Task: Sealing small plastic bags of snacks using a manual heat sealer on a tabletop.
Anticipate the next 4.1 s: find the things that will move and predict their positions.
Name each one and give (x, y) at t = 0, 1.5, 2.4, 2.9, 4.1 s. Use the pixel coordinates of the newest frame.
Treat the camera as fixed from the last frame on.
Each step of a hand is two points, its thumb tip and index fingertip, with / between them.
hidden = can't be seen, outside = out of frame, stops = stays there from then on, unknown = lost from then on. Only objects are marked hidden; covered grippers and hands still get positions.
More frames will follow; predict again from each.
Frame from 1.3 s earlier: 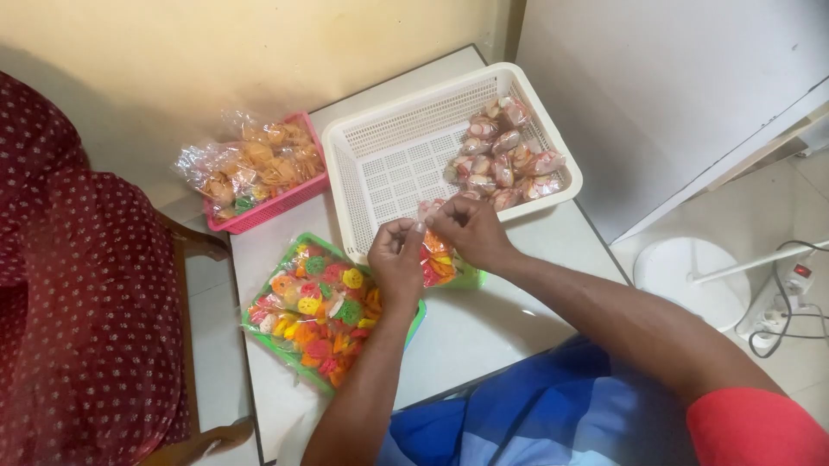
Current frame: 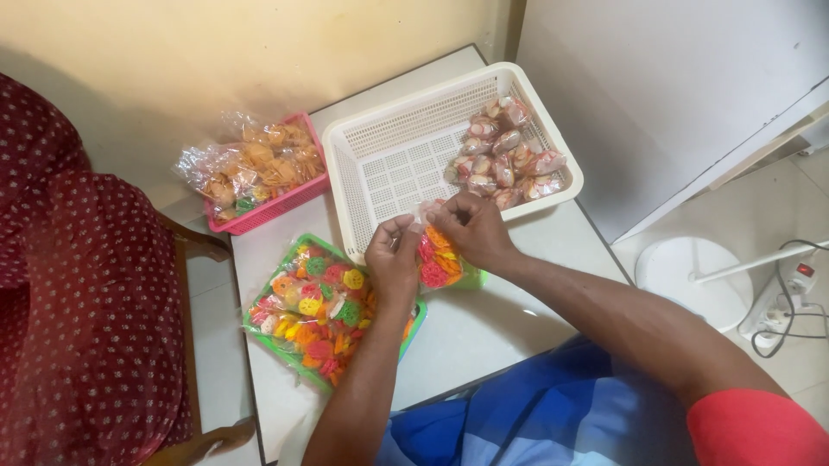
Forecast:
right hand: (431, 213)/(439, 221) (423, 224)/(430, 227) (430, 229)/(420, 228) (431, 244)/(428, 234) (442, 236)/(434, 237)

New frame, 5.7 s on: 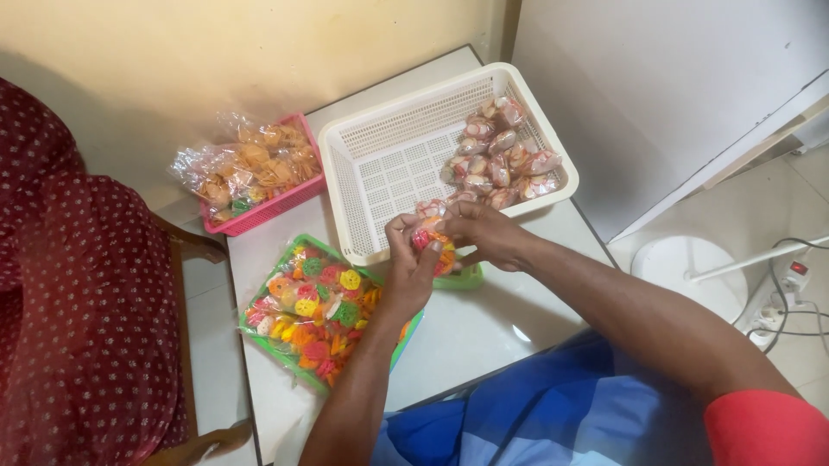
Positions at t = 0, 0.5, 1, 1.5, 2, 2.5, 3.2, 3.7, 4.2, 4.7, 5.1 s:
small clear bag of red and orange crackers: (435, 249) (428, 227) (425, 236) (418, 242) (422, 244) (419, 241) (421, 243) (420, 243) (419, 243) (415, 240) (420, 235)
left hand: (439, 241)/(421, 221) (438, 235)/(422, 198) (428, 235)/(427, 218) (412, 238)/(412, 225) (417, 239)/(417, 226) (415, 240)/(414, 226) (416, 240)/(415, 228) (416, 240)/(414, 227) (414, 239)/(414, 227) (409, 237)/(406, 223) (415, 239)/(411, 218)
right hand: (435, 230)/(439, 230) (433, 225)/(436, 218) (430, 230)/(436, 226) (465, 237)/(467, 239) (466, 267)/(467, 267) (469, 258)/(473, 263) (485, 265)/(488, 271) (480, 269)/(482, 278) (480, 266)/(484, 277) (491, 274)/(493, 278) (447, 244)/(445, 247)

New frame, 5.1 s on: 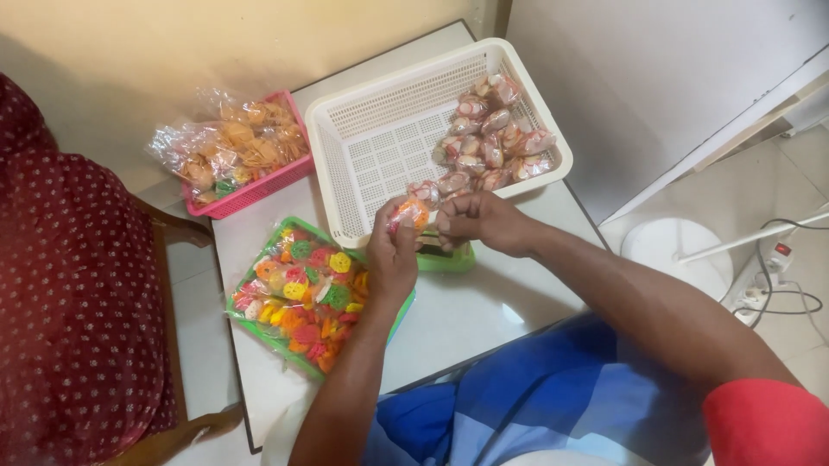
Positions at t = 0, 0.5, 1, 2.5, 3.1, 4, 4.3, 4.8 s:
small clear bag of red and orange crackers: (411, 217) (418, 221) (422, 222) (424, 221) (419, 187) (426, 198) stops
left hand: (406, 221)/(402, 200) (420, 224)/(411, 198) (423, 235)/(418, 200) (433, 233)/(415, 191) (425, 201)/(417, 181) (425, 209)/(424, 203) (420, 208)/(421, 200) (417, 213)/(414, 200)
right hand: (438, 227)/(436, 230) (429, 219)/(427, 224) (428, 220)/(431, 226) (432, 225)/(427, 212) (428, 190)/(424, 171) (440, 198)/(434, 193) (444, 199)/(433, 198) (446, 194)/(440, 199)

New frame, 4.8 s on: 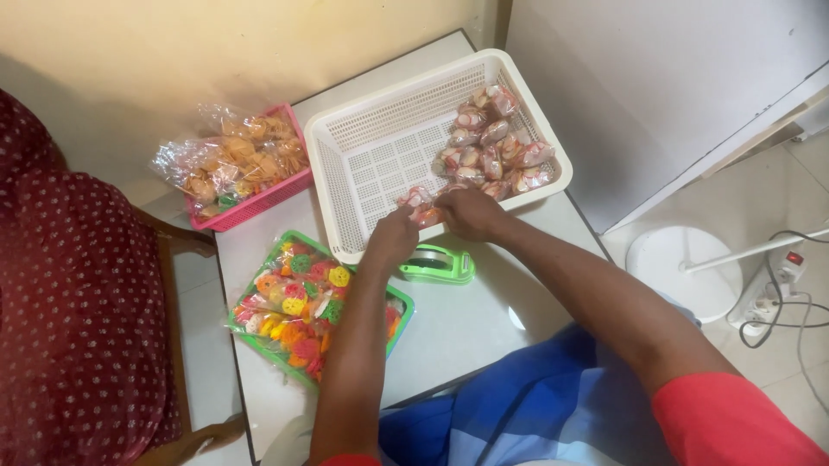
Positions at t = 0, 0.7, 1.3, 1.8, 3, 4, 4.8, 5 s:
small clear bag of green, white and orange crackers: (335, 315) (335, 315) (335, 315) (338, 325) (359, 319) (370, 295) stops
left hand: (414, 226)/(413, 212) (364, 297)/(368, 267) (315, 350)/(313, 329) (324, 335)/(330, 332) (330, 296)/(343, 297) (407, 308)/(371, 261) (395, 296)/(379, 267) (397, 298)/(383, 266)
right hand: (443, 207)/(438, 211) (400, 258)/(389, 254) (349, 308)/(324, 303) (353, 309)/(333, 303) (368, 292)/(352, 298) (386, 275)/(356, 285) (386, 275)/(382, 276) (384, 280)/(379, 286)

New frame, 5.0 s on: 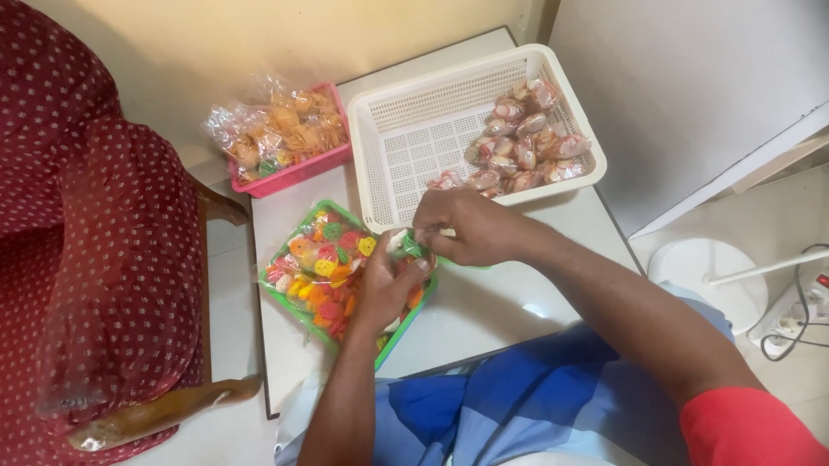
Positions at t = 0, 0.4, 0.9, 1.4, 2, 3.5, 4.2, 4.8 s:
small clear bag of green, white and orange crackers: (411, 252) (414, 253) (417, 265) (416, 271) (415, 263) (436, 240) (451, 239) (449, 237)
left hand: (432, 260)/(421, 230) (429, 262)/(415, 225) (412, 248)/(423, 233) (406, 242)/(412, 239) (391, 232)/(411, 229) (408, 210)/(418, 209) (446, 226)/(432, 205) (455, 237)/(437, 206)
right hand: (425, 238)/(420, 243) (426, 249)/(413, 244) (429, 250)/(423, 251) (419, 263)/(421, 259) (420, 253)/(427, 245) (430, 216)/(429, 205) (446, 194)/(450, 198) (449, 190)/(449, 197)

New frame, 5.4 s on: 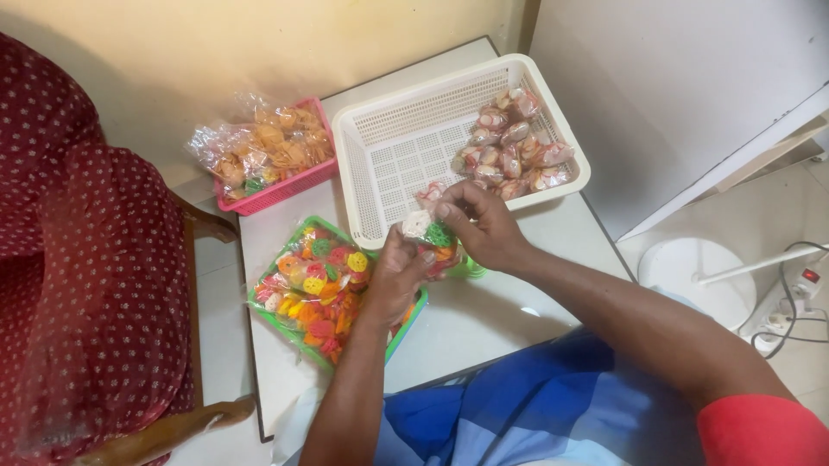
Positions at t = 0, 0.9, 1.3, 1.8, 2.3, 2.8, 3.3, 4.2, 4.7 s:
small clear bag of green, white and orange crackers: (434, 243) (445, 261) (450, 269) (449, 276) (446, 281) (454, 285) (456, 275) (445, 271) (446, 267)
left hand: (437, 255)/(424, 229) (445, 268)/(444, 238) (446, 280)/(446, 259) (438, 280)/(444, 267) (430, 283)/(448, 257) (446, 272)/(454, 267) (441, 256)/(453, 259) (419, 236)/(440, 242) (433, 248)/(431, 242)
right hand: (440, 208)/(437, 203) (450, 234)/(429, 226) (458, 245)/(443, 239) (458, 248)/(435, 255) (454, 249)/(444, 256) (441, 260)/(439, 265) (441, 250)/(436, 254) (445, 258)/(450, 251) (447, 241)/(452, 235)

